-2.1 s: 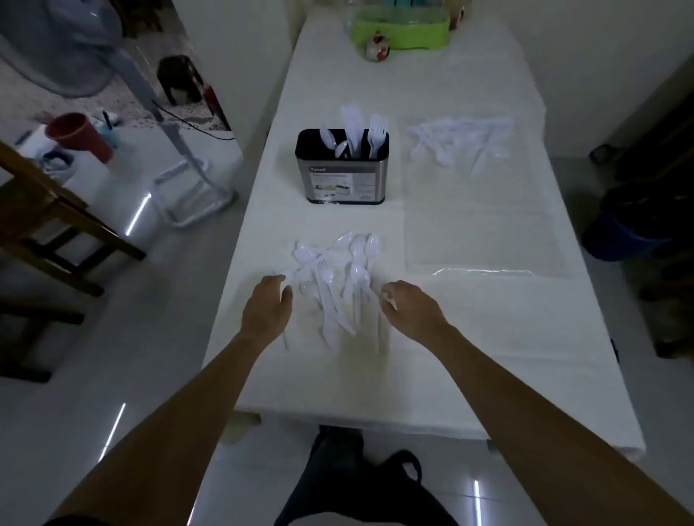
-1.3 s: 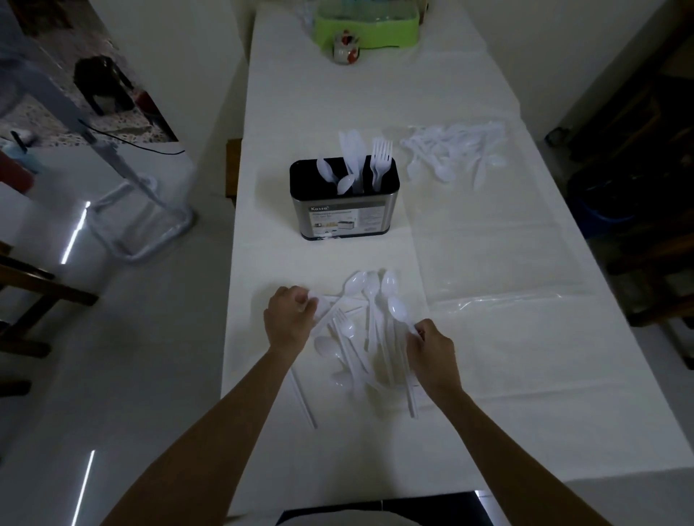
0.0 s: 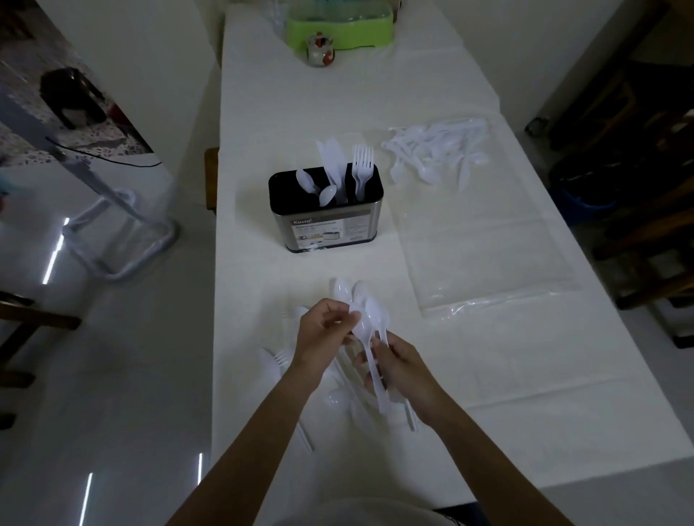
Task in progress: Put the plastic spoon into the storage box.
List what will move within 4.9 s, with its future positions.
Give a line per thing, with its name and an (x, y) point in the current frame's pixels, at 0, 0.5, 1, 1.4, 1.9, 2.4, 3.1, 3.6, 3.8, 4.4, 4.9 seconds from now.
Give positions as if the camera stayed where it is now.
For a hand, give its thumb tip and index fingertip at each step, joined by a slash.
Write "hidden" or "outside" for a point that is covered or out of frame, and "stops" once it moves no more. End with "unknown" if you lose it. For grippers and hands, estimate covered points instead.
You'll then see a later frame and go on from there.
bunch of white plastic spoons: (383, 338) (385, 358) (424, 359) (399, 339) (427, 364) (433, 365) (370, 392) (396, 407) (396, 399) (382, 382) (396, 397)
white plastic spoon: (342, 295) (342, 295) (342, 310) (381, 344) hidden hidden hidden hidden hidden hidden hidden
white plastic spoon: (361, 294) (361, 294) (361, 294) (364, 305) (368, 319) (352, 309) hidden hidden hidden hidden hidden
white plastic spoon: (338, 399) (338, 399) (338, 399) (338, 399) (338, 399) (338, 399) (340, 399) (342, 399) (341, 392) (359, 385) hidden
left hand: (357, 317)/(353, 311) (377, 328)/(373, 319) (339, 282)/(334, 281) (362, 301)/(361, 301) (375, 296)/(356, 285) (350, 293)/(354, 294) (324, 379)/(316, 370) (334, 399)/(336, 387) (330, 384)/(332, 384) (352, 378)/(336, 363) (321, 348)/(306, 363)
right hand: (374, 336)/(357, 354) (377, 358)/(380, 386) (412, 364)/(410, 379) (388, 331)/(369, 345) (418, 357)/(409, 375) (416, 358)/(404, 366) (358, 391)/(362, 411) (384, 408)/(380, 422) (384, 398)/(378, 409) (371, 381)/(363, 401) (380, 392)/(393, 416)

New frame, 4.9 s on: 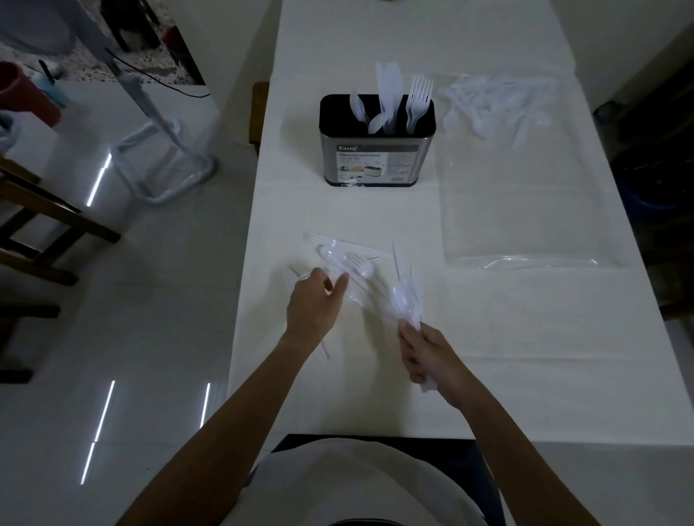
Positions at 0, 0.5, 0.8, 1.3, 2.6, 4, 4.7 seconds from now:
bunch of white plastic spoons: (413, 325) (426, 327) (414, 317) (369, 323) (395, 284) (393, 280) (390, 298)
white plastic spoon: (360, 299) (363, 319) (341, 317) (360, 307) hidden hidden hidden
left hand: (346, 273)/(329, 286) (355, 288)/(333, 283) (335, 306)/(336, 301) (360, 291)/(345, 288) (372, 235)/(372, 234) (397, 232)/(398, 242) (409, 264)/(408, 259)
right hand: (397, 321)/(406, 343) (410, 323)/(408, 342) (401, 314)/(400, 334) (353, 317)/(360, 339) (385, 267)/(371, 290) (376, 274)/(385, 293) (376, 286)/(363, 294)

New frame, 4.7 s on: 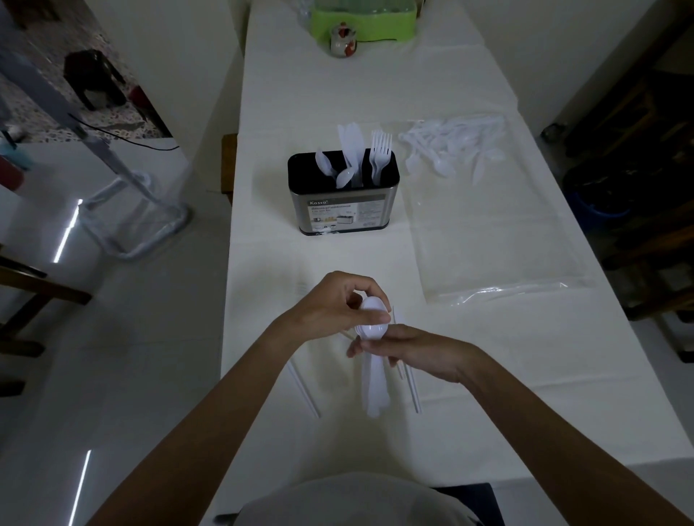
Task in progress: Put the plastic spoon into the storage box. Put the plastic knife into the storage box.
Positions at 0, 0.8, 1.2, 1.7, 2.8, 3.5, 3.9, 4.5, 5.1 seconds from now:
bunch of white plastic spoons: (374, 352) (385, 259) (354, 109) (334, 162) (327, 168) stops
bunch of white plastic knives: hidden (410, 362) (410, 362) (410, 362) (410, 362) (410, 362) (410, 362) (411, 353) (414, 322)
white plastic knife: (300, 382) (300, 382) (300, 382) (300, 382) (300, 382) (300, 382) (300, 382) (291, 379) (288, 374)
left hand: (389, 316)/(388, 311) (290, 200)/(290, 190) (292, 176)/(297, 168) (294, 179)/(299, 172) (294, 178)/(296, 169) (268, 264)/(274, 260) (280, 327)/(263, 338) (286, 335)/(273, 338) (281, 338)/(275, 335)
right hand: (359, 341)/(347, 351) (374, 237)/(372, 253) (345, 99)/(342, 115) (326, 179)/(327, 173) (328, 164)/(325, 160) (368, 213)/(372, 188) (399, 338)/(406, 337) (403, 341)/(409, 350) (413, 311)/(416, 320)

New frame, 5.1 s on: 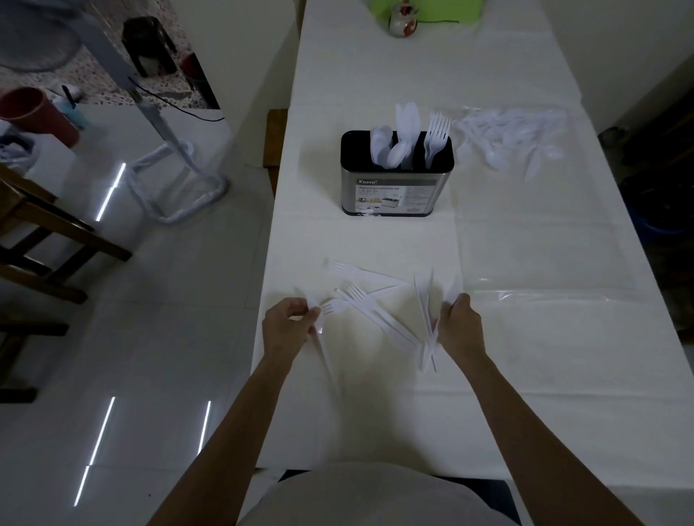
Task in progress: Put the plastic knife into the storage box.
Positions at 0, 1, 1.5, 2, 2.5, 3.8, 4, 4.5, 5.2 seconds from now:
bunch of white plastic knives: (446, 314) (436, 345) (440, 361) (467, 381) (463, 346) (436, 314) (435, 325) (430, 297) (440, 101)
white plastic knife: (322, 345) (408, 341) hidden hidden hidden hidden hidden hidden hidden
white plastic knife: (374, 319) hidden hidden (368, 313) (450, 330) hidden hidden hidden hidden
left hand: (316, 311)/(311, 307) (402, 298)/(405, 281) (413, 311)/(419, 301) (379, 331)/(389, 334) (448, 305)/(452, 278) (436, 268)/(443, 267) (439, 276)/(448, 276) (443, 245)/(457, 225) (341, 139)/(349, 141)
right hand: (450, 302)/(451, 311) (427, 328)/(413, 335) (431, 348)/(441, 370) (455, 364)/(465, 385) (459, 327)/(436, 338) (435, 320)/(423, 326) (427, 321)/(420, 341) (416, 296)/(424, 309) (424, 107)/(430, 123)

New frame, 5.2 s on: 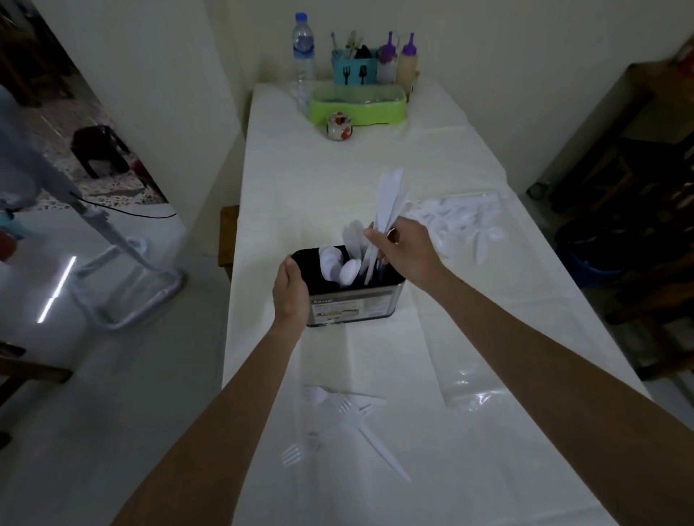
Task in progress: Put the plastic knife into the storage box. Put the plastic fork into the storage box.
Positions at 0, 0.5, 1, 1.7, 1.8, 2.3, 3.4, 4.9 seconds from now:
bunch of white plastic knives: (382, 222) (358, 243) stops
bunch of white plastic forks: (372, 437) (372, 437) (372, 437) (369, 411) (368, 384) (339, 423) (396, 443) (385, 251)
white plastic fork: (323, 434) (323, 434) (323, 434) (316, 448) (326, 464) (322, 468) hidden hidden
left hand: (290, 261)/(299, 258) (290, 264)/(304, 261) (286, 312)/(300, 306) (293, 456)/(300, 450) (287, 468)/(294, 461) (297, 457)/(291, 444) (397, 400)/(407, 371) (317, 305)/(297, 290)
right hand: (368, 229)/(377, 240) (361, 259)/(374, 259) (388, 319)/(385, 305) (374, 416)/(370, 419) (371, 390)/(362, 387) (335, 441)/(350, 452) (393, 449)/(392, 447) (419, 303)/(429, 281)

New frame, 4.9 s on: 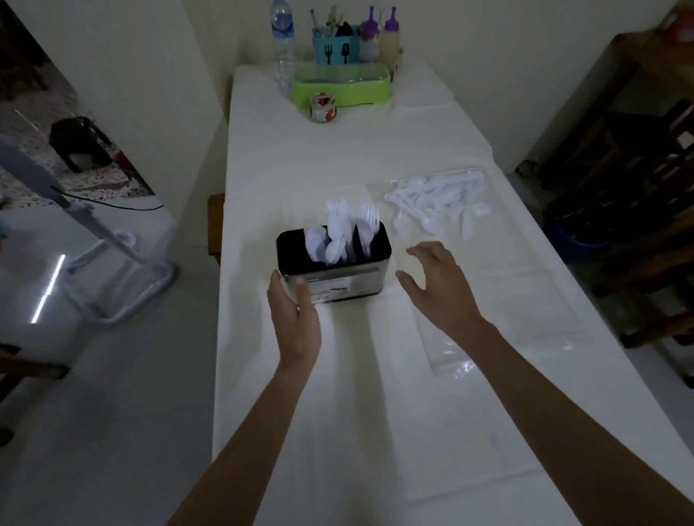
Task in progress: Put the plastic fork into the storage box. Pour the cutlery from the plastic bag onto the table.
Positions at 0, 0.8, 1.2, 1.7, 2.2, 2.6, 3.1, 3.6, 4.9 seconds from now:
clear plastic bag of cutlery: (472, 266) (477, 263) (478, 267) (490, 353) (453, 409) (423, 400) (437, 392) (447, 398) (521, 357)
left hand: (304, 285)/(284, 271) (445, 323)/(420, 326) (430, 343)/(435, 352) (412, 435)/(426, 445) (372, 486)/(377, 494) (343, 466)/(347, 473) (339, 465)/(345, 480) (321, 431)/(318, 445) (370, 377)/(369, 391)
right hand: (405, 279)/(415, 258) (552, 298)/(571, 291) (561, 308)/(565, 319) (583, 440)/(581, 455) outside (508, 409)/(517, 426) (506, 290)/(514, 291) (554, 329)/(553, 348) (648, 273)/(641, 297)

